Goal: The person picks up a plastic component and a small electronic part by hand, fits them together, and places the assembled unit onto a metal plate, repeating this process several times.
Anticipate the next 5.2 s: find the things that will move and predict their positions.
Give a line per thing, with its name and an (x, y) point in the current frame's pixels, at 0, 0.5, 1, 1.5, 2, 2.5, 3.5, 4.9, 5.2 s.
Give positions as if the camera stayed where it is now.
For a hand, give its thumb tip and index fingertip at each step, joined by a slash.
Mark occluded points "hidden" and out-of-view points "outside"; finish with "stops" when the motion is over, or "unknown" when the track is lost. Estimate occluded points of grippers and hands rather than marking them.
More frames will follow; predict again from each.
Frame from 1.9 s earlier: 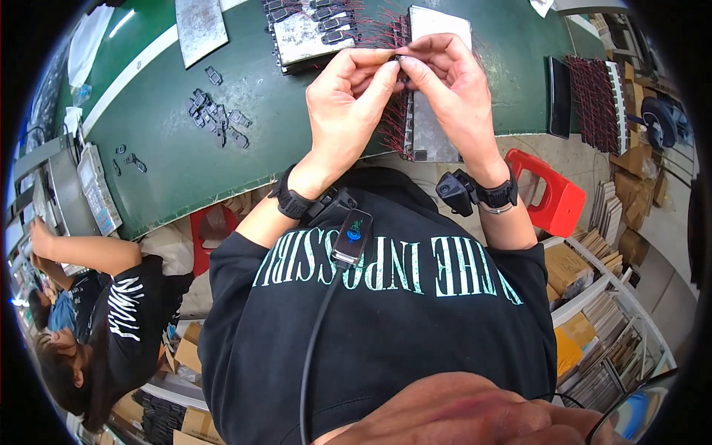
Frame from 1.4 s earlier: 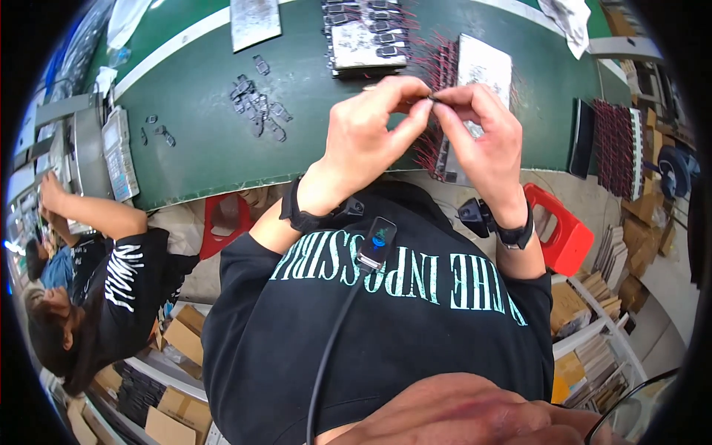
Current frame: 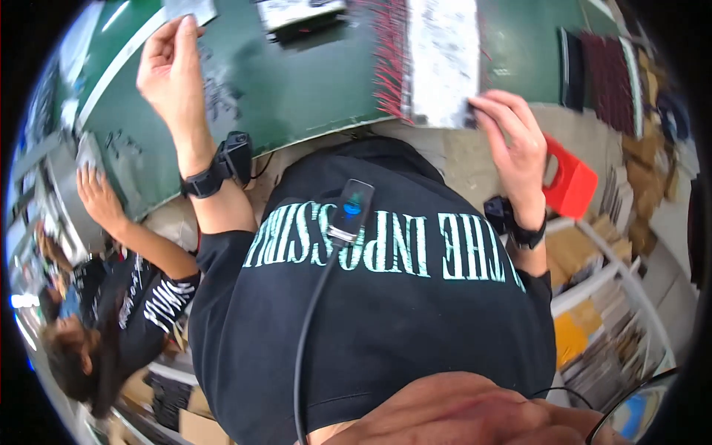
black plastic housing: hidden (216, 42) (268, 6) (366, 18) (386, 27) (398, 38) hidden hidden hidden
small black electronic part: hidden (479, 99) (436, 41) (383, 19) (390, 29) (399, 38) hidden hidden hidden
small black electronic part: (469, 122) (469, 122) (469, 122) (469, 122) (469, 122) (469, 122) hidden (403, 28) (396, 33)
left hand: (194, 19)/(193, 19) (211, 39)/(200, 43) (266, 20)/(266, 8) (366, 31)/(369, 11) (386, 36)/(390, 13) (393, 47)/(400, 24) (249, 7)/(245, 6) (382, 30)/(390, 16) (377, 33)/(386, 19)
right hand: (482, 120)/(478, 101) (491, 101)/(489, 87) (452, 47)/(441, 31) (395, 26)/(386, 19) (405, 30)/(401, 21) (409, 39)/(404, 28) (466, 126)/(464, 108) (420, 38)/(411, 22) (412, 37)/(406, 27)

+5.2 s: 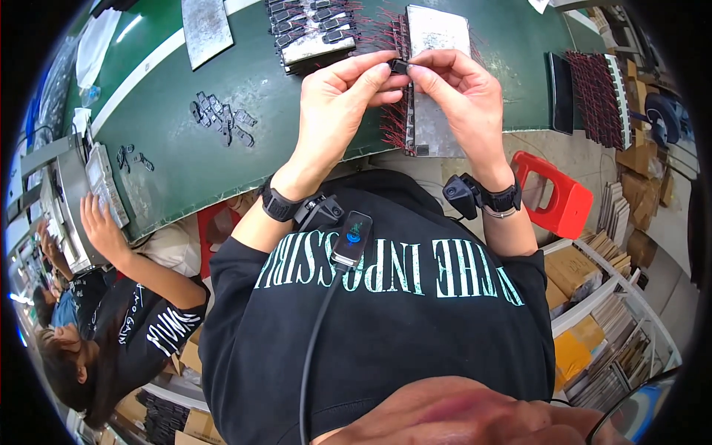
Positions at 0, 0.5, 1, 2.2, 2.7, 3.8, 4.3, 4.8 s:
black plastic housing: (397, 67) (399, 68) (400, 72) (402, 71) (401, 78) (419, 111) (440, 107) (437, 104)
small black electronic part: (402, 68) (401, 69) (402, 72) (404, 70) (403, 77) (420, 104) (437, 100) (437, 97)
left hand: (384, 68)/(392, 54) (389, 70)/(395, 56) (388, 71)/(398, 58) (389, 75)/(397, 60) (386, 73)/(395, 58) (409, 110)/(419, 99) (432, 107)/(441, 97) (427, 106)/(425, 95)
right hand: (418, 71)/(411, 62) (414, 72)/(411, 62) (418, 77)/(413, 65) (413, 74)/(412, 64) (415, 79)/(408, 68) (433, 115)/(426, 102) (451, 115)/(449, 101) (444, 113)/(441, 88)

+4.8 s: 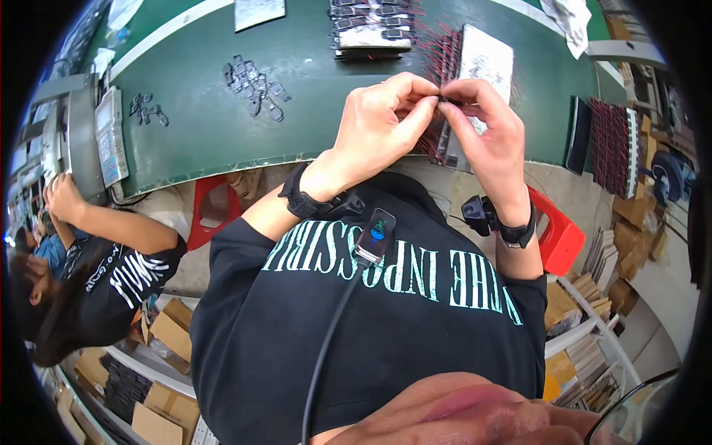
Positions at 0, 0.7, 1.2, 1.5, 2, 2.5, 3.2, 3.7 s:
black plastic housing: (279, 91) (279, 91) (279, 91) (299, 89) (428, 58) (430, 49) (425, 51) (427, 44)
small black electronic part: (451, 161) (451, 161) (470, 164) (491, 139) (436, 52) (438, 46) (428, 48) (430, 39)
left hand: (429, 99)/(429, 90) (341, 31)/(331, 27) (282, 93)/(278, 84) (290, 90)/(296, 77) (407, 63)/(417, 47) (420, 57)/(432, 37) (417, 52)/(428, 33) (424, 51)/(430, 16)
right hand: (445, 108)/(445, 84) (459, 165)/(459, 151) (474, 171)/(474, 158) (496, 142)/(491, 125) (452, 65)/(442, 46) (452, 52)/(447, 42) (438, 53)/(431, 43) (436, 48)/(436, 31)

